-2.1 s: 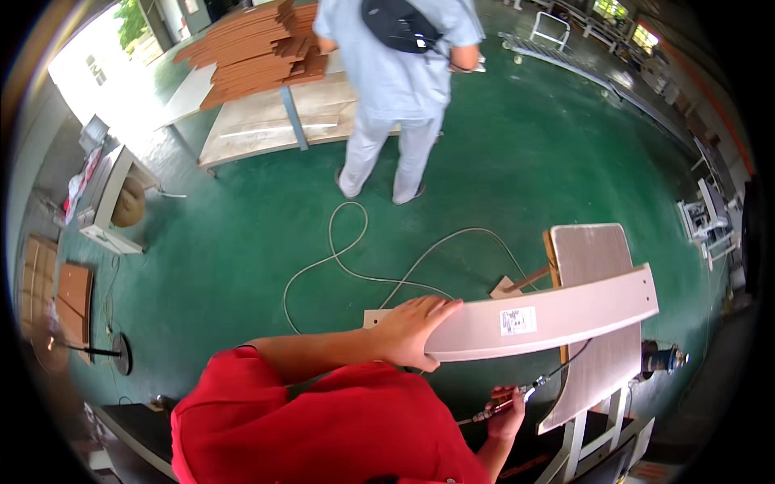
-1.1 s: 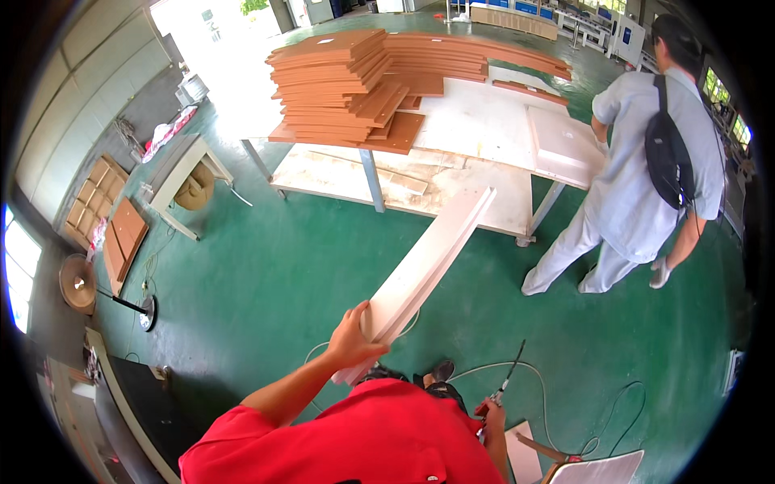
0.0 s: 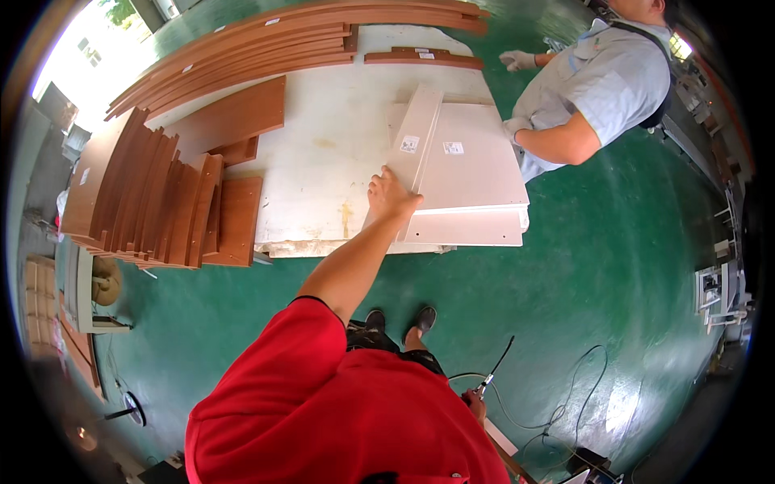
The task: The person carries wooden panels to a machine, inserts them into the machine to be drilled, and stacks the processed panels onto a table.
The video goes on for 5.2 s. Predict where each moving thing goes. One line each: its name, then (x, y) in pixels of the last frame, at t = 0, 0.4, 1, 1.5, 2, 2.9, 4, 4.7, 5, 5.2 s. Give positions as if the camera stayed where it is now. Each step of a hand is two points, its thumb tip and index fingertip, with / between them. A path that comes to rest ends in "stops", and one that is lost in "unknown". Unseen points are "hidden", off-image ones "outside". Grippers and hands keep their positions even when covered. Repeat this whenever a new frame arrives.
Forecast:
air blow gun with long black nozzle: (483, 386) (508, 352) (507, 344) (501, 336) (448, 289) (150, 124) (142, 85) (343, 479) outside outside
narrow pale wooden plank: (407, 151) (430, 145) (465, 144) (463, 136) (480, 78) stops
narrow pale wooden plank: (425, 157) (429, 145) (435, 128) stops
brown wooden panel with white label: (90, 177) (90, 177) (90, 177) (90, 177) (90, 177) (90, 177) (109, 166) (150, 302) outside outside
small stack of brown wooden panels: hidden hidden hidden hidden hidden (90, 208) (122, 224) (285, 418) outside outside
left hand: (416, 200)/(384, 172) (448, 190)/(414, 166) (488, 183)/(473, 163) (485, 213)/(471, 198) (335, 299)/(333, 293) (59, 263)/(65, 258) (66, 194)/(83, 188) (65, 288)/(78, 250) (260, 424)/(288, 399) (409, 462)/(432, 445)
right hand: (470, 389)/(469, 391) (495, 356)/(491, 362) (495, 350)/(492, 357) (489, 346)/(488, 353) (433, 301)/(435, 304) (134, 149)/(152, 150) (139, 113)/(162, 111) (286, 444)/(331, 412) outside outside

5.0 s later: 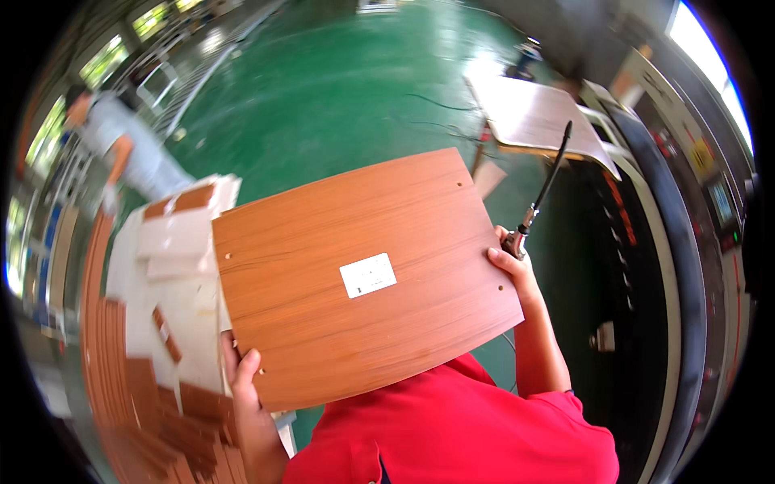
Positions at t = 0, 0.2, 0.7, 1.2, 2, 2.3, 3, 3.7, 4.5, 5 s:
air blow gun with long black nozzle: (524, 226) (591, 239) (596, 193) (575, 168) (578, 169) (619, 175) (654, 189) (654, 206) (649, 193) (649, 180)
brown wooden panel with white label: (367, 278) (469, 231) (525, 159) (522, 138) (539, 131) (574, 133) (623, 155) (618, 152) (633, 143) (633, 141)
small stack of brown wooden panels: (322, 218) (365, 146) (451, 107) (485, 94) (506, 116) stops
left hand: (250, 355)/(244, 334) (345, 257)/(338, 244) (461, 141)/(458, 138) (476, 127)/(469, 125) (499, 130)/(474, 119) (535, 132)/(521, 128) (596, 150)/(589, 146) (600, 153)/(592, 148) (624, 155)/(618, 141) (626, 155)/(621, 141)
right hand: (486, 249)/(493, 251) (554, 252)/(562, 259) (574, 197)/(581, 202) (559, 168)/(564, 172) (568, 171)/(575, 174) (602, 170)/(609, 175) (644, 187)/(649, 190) (647, 204)/(648, 202) (646, 193)/(647, 198) (646, 179)/(647, 183)

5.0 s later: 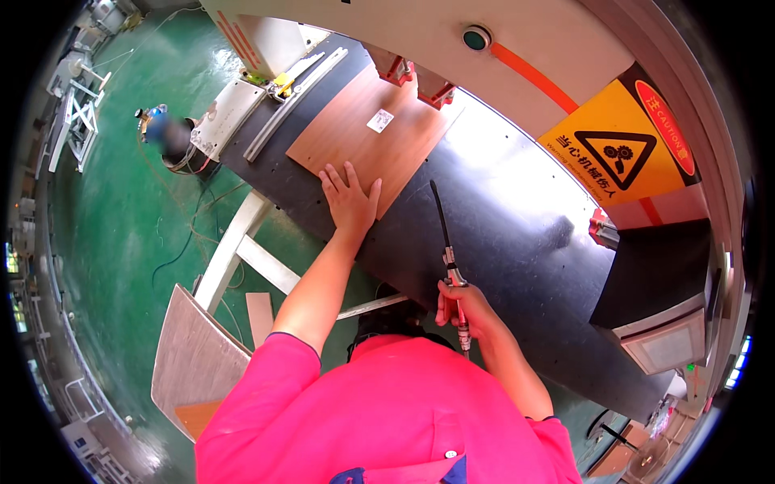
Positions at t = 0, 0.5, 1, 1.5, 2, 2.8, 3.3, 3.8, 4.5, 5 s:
air blow gun with long black nozzle: (452, 269) (458, 284) (507, 327) (577, 389) (582, 390) (580, 391) (578, 384) (578, 386) (579, 387) (552, 384)
brown wooden panel with white label: (373, 133) (377, 122) (382, 117) stops
left hand: (378, 181)/(346, 163) (386, 164)/(355, 147) (371, 153)/(340, 136) (379, 154)/(354, 143) (381, 167)/(361, 148) (384, 173)/(362, 149) (384, 174)/(361, 150) unknown
right hand: (440, 281)/(444, 301) (446, 296)/(449, 313) (505, 350)/(501, 347) (568, 402)/(558, 399) (573, 403)/(563, 399) (571, 399)/(561, 397) (570, 395)/(559, 393) (570, 396)/(561, 394) (571, 397)/(561, 395) (548, 398)/(538, 393)

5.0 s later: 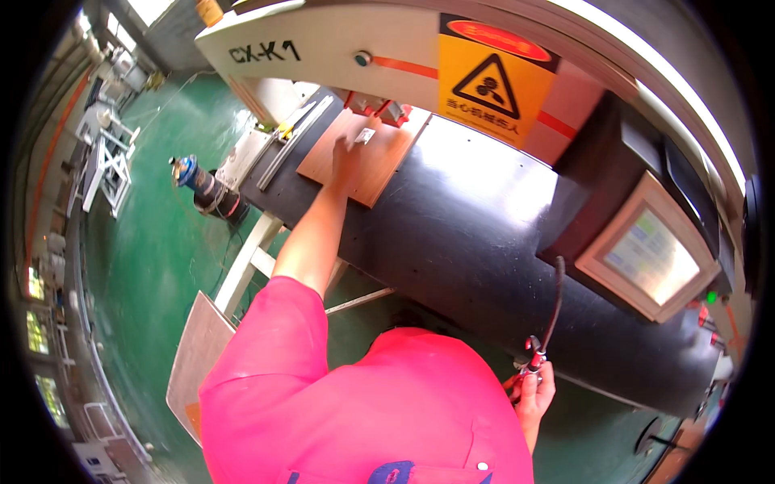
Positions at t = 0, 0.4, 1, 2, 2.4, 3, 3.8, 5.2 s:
air blow gun with long black nozzle: (535, 359) (515, 341) (484, 312) (503, 337) (509, 348) (503, 332) (481, 326) (451, 313)
left hand: (362, 145)/(350, 137) (382, 128)/(372, 100) (364, 119)/(349, 108) (359, 99)/(340, 96) (351, 102)/(333, 98) (354, 98)/(338, 97) (349, 155)/(320, 144) (369, 171)/(348, 149)
right hand: (530, 373)/(523, 373) (509, 355)/(506, 359) (479, 325)/(478, 333) (496, 349)/(493, 357) (501, 358)/(498, 364) (496, 346)/(496, 352) (477, 342)/(478, 350) (448, 327)/(451, 334)

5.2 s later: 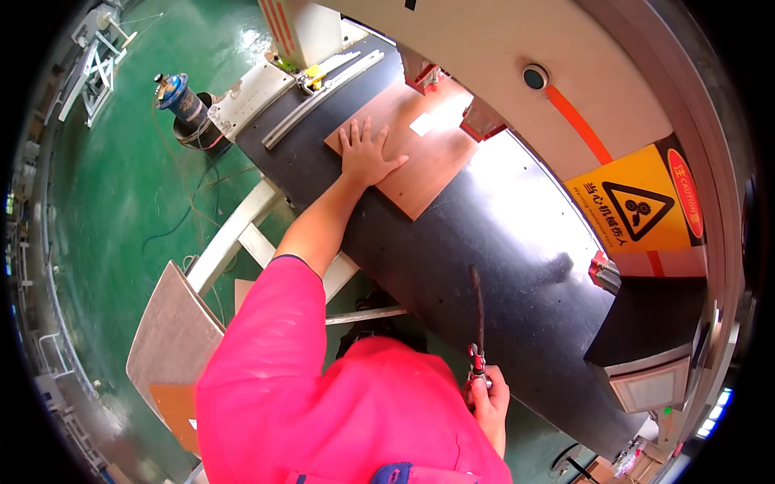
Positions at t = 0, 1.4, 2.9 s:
air blow gun with long black nozzle: (478, 362) (521, 235) (459, 293)
right hand: (475, 377)/(473, 380) (521, 245)/(502, 258) (451, 302)/(445, 318)

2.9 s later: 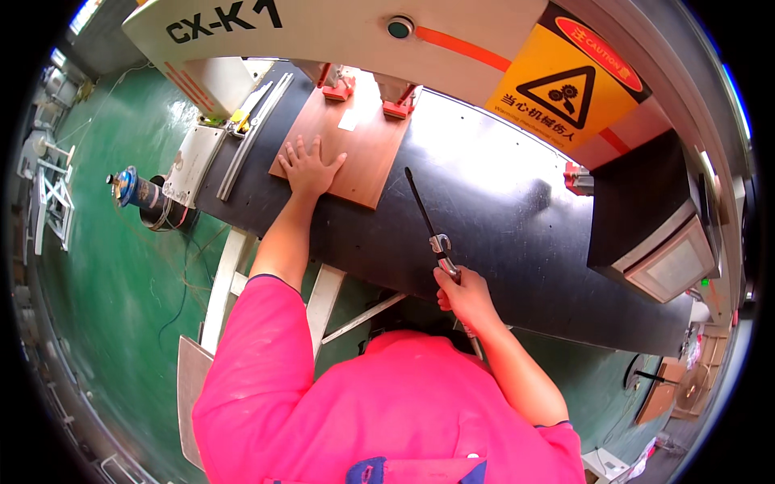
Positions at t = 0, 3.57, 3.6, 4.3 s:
air blow gun with long black nozzle: (443, 257) (512, 322) (511, 320) (487, 290)
left hand: (342, 157)/(315, 135) (458, 402)/(463, 394) (453, 388)/(457, 381) (340, 271)/(317, 261)
right hand: (438, 267)/(441, 286) (517, 322)/(506, 339) (516, 321)/(505, 338) (492, 293)/(484, 314)

